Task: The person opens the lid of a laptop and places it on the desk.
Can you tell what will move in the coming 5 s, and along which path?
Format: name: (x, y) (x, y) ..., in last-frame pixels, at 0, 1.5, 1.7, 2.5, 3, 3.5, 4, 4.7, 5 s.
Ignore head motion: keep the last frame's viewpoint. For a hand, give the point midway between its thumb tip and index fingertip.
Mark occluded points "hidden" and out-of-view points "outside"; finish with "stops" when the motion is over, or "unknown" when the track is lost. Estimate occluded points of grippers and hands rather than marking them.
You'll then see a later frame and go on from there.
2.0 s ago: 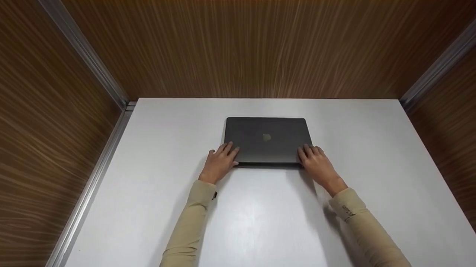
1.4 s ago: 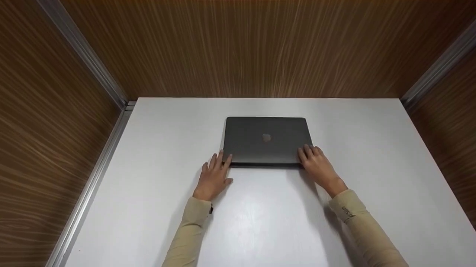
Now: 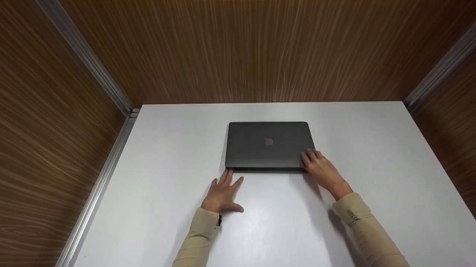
right hand: (310, 156) (318, 155) (318, 153) (319, 151) (318, 151) (320, 147) (320, 146) (320, 141) (320, 141)

